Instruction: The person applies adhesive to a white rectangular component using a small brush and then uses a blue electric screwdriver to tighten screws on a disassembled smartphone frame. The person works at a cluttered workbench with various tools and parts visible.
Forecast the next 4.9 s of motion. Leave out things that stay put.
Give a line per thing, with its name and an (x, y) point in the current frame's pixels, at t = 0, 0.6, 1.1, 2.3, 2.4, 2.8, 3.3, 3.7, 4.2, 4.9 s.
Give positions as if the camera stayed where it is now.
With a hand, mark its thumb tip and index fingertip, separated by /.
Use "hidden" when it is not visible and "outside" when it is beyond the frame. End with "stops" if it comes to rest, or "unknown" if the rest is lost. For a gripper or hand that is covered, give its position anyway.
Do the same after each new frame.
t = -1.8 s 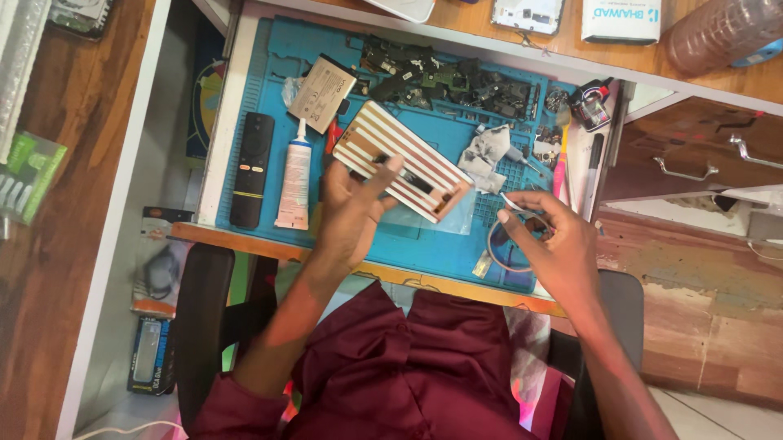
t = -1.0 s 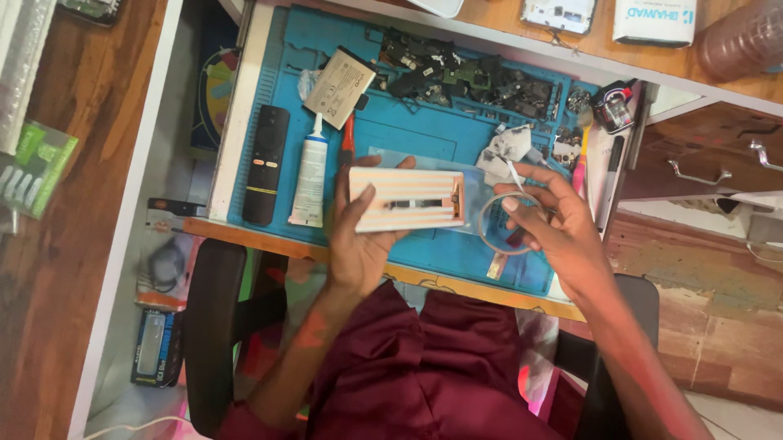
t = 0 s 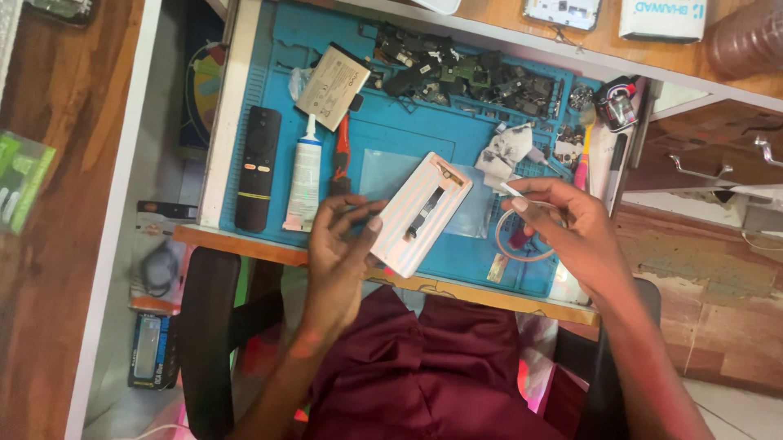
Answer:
thin roll of adhesive tape: (527, 232) (513, 219) (480, 201) (465, 175) (463, 173) (467, 175) (468, 177) (468, 176) (467, 174) (486, 182)
left hand: (374, 223)/(361, 200) (407, 226)/(391, 190) (414, 207)/(410, 185) (401, 149)/(396, 140) (407, 157)/(404, 144) (411, 161)/(408, 150) (411, 161)/(409, 148) (411, 161)/(409, 147) (408, 171)/(419, 144) (407, 174)/(420, 140)
right hand: (519, 206)/(510, 188) (498, 201)/(491, 182) (462, 171)/(452, 164) (444, 148)/(444, 138) (443, 146)/(444, 132) (444, 146)/(446, 132) (443, 147)/(448, 137) (444, 146)/(446, 135) (445, 149)/(448, 137) (465, 176)/(456, 166)

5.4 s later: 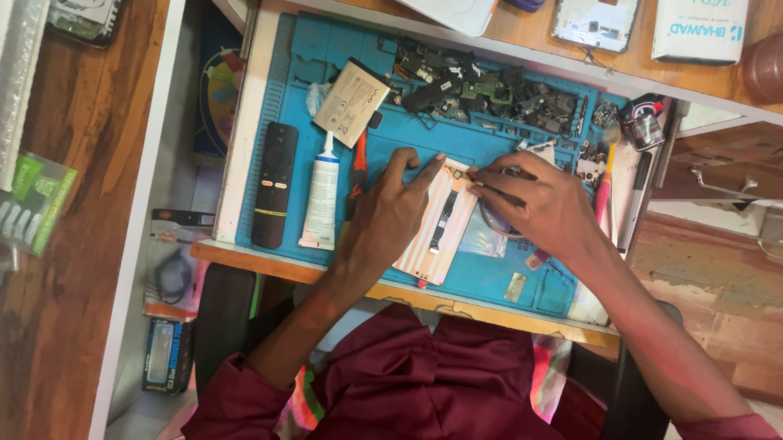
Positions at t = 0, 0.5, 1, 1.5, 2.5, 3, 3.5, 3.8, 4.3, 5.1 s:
thin roll of adhesive tape: (509, 205) (508, 203) (513, 207) (514, 212) (514, 218) stops
left hand: (426, 189)/(439, 156) (415, 190)/(438, 155) (415, 191)/(451, 163) (423, 192)/(444, 162) (485, 175)/(479, 170) (478, 175)/(476, 172) (456, 172)/(470, 165) (484, 184)/(482, 174) (476, 182)/(476, 173) (477, 179)/(475, 171)
right hand: (490, 198)/(475, 187) (491, 195)/(471, 184) (489, 200)/(476, 184) (491, 208)/(487, 188) (495, 192)/(498, 180) (498, 198)/(504, 184) (498, 194)/(499, 181) (502, 190)/(505, 182) (500, 194)/(505, 183) (495, 202)/(500, 189)

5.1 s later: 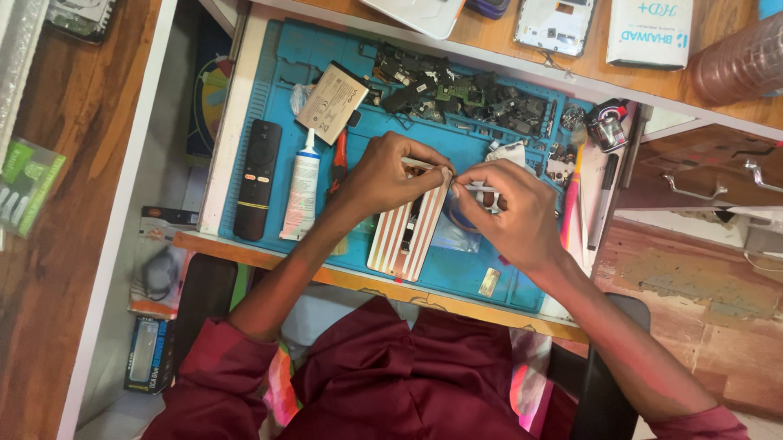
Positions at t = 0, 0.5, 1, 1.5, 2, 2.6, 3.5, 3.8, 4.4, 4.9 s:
thin roll of adhesive tape: (480, 209) (482, 210) (484, 212) (494, 208) (485, 228) (466, 247) (452, 234) (463, 244) (463, 217) (464, 192)
left hand: (445, 174)/(446, 167) (445, 175)/(446, 166) (448, 179)/(447, 173) (436, 157)/(440, 158) (444, 192)/(449, 162) (442, 246)/(451, 237) (430, 223)/(445, 190) (440, 232)/(457, 204) (448, 256)/(509, 238) (308, 190)/(326, 167)
right hand: (460, 193)/(465, 180) (458, 198)/(461, 184) (458, 204)/(462, 192) (463, 202)/(465, 186) (487, 216)/(477, 203) (479, 243)/(470, 228) (466, 236)/(456, 238) (469, 235)/(466, 250) (472, 246)/(475, 268) (469, 215)/(469, 198)

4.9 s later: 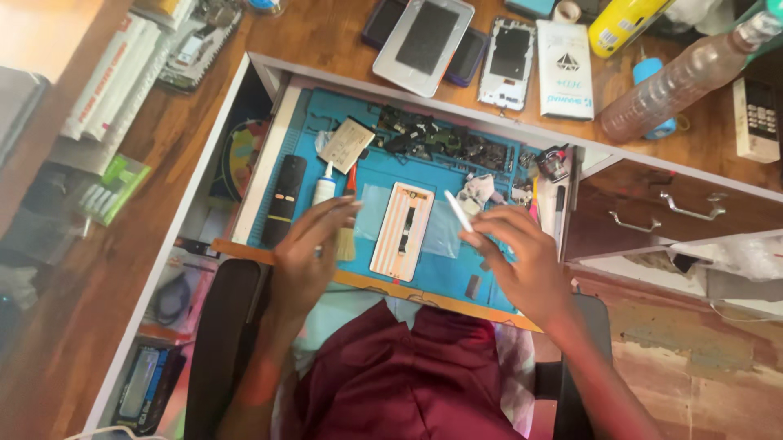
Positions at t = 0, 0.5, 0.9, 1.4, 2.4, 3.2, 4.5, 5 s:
thin roll of adhesive tape: (465, 220) (310, 9) (309, 1) (309, 1) (309, 1) (309, 1) (309, 1) hidden
disassembled smartphone frame: (507, 65) (507, 65) (507, 65) (541, 40) (376, 265) (339, 240) (454, 240) (414, 207)
blue electric screwdriver: (653, 93) (653, 93) (653, 93) (653, 93) (653, 93) (653, 93) (757, 132) (765, 300)
left hand: (336, 222)/(353, 202) (318, 213)/(327, 202) (314, 211)/(315, 219) (322, 212)/(328, 226) (319, 230)/(375, 196) (284, 207)/(339, 179) (370, 138)/(482, 116) (331, 114)/(426, 61)
right hand: (470, 239)/(469, 225) (323, 48)/(302, 25) (505, 30)/(535, 7) (519, 67)/(560, 72) (406, 285)/(394, 272) (607, 194)/(617, 205) (740, 78)/(745, 70) (779, 242)/(752, 227)

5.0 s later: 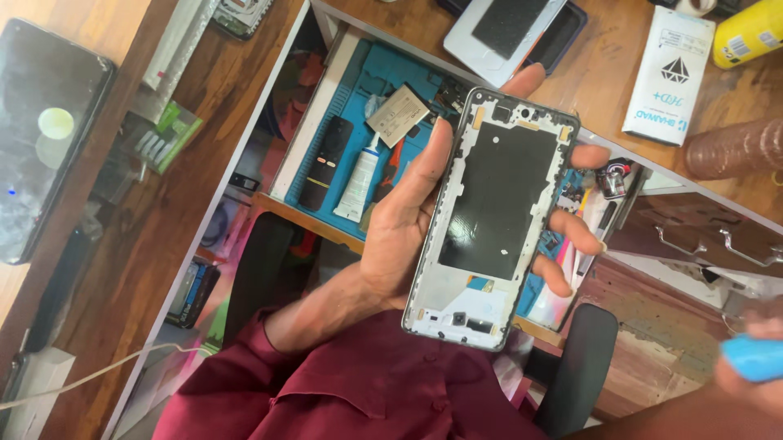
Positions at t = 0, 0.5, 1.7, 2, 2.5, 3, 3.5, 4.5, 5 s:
disassembled smartphone frame: (492, 220) (474, 191) (477, 199) (486, 224) (486, 233) (478, 233) (476, 238) (470, 227) (454, 178)
blue electric screwdriver: (754, 358) (562, 325) (548, 316) (592, 299) (632, 302) (635, 296) (646, 298) (654, 317) (602, 327)
left hand: (437, 118)/(527, 81) (417, 113)/(487, 86) (425, 110)/(522, 72) (438, 134)/(550, 108) (437, 138)/(558, 126) (450, 159)/(556, 150) (456, 160)/(551, 161) (418, 119)/(547, 120) (381, 86)/(510, 72)
right hand: outside/(763, 289) (547, 313)/(569, 235) (541, 340)/(535, 269) (574, 315)/(587, 250) (611, 312)/(619, 229) (602, 303)/(628, 227) (609, 302)/(646, 224) (617, 315)/(660, 240) (582, 335)/(596, 263)

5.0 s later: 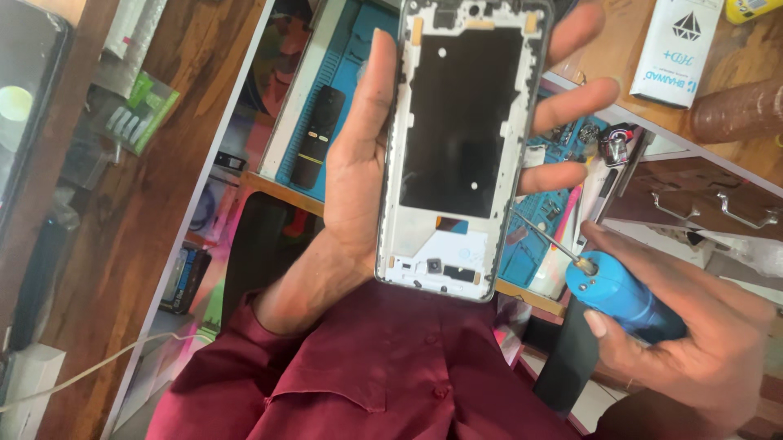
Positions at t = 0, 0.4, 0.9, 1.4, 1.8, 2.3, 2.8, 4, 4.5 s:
disassembled smartphone frame: (459, 141) (438, 111) (390, 106) (377, 114) (374, 123) (360, 121) (353, 127) (447, 159) (493, 198)
blue electric screwdriver: (624, 297) (621, 306) (586, 295) (586, 294) (612, 302) (582, 315) (563, 305) (574, 228) (643, 251)
left hand: (374, 32)/(523, 12) (332, 27)/(491, 30) (264, 75)/(427, 36) (239, 85)/(434, 37) (229, 73)/(424, 18) (158, 228)/outside (168, 183)/(348, 36) (314, 147)/(288, 72) (582, 248)/(588, 197)
right hand: (592, 305)/(608, 230) (592, 316)/(598, 243) (570, 308)/(574, 241) (565, 308)/(569, 240) (599, 308)/(600, 245) (571, 334)/(568, 258) (557, 323)/(555, 258) (546, 248)/(532, 237) (585, 300)/(581, 264)

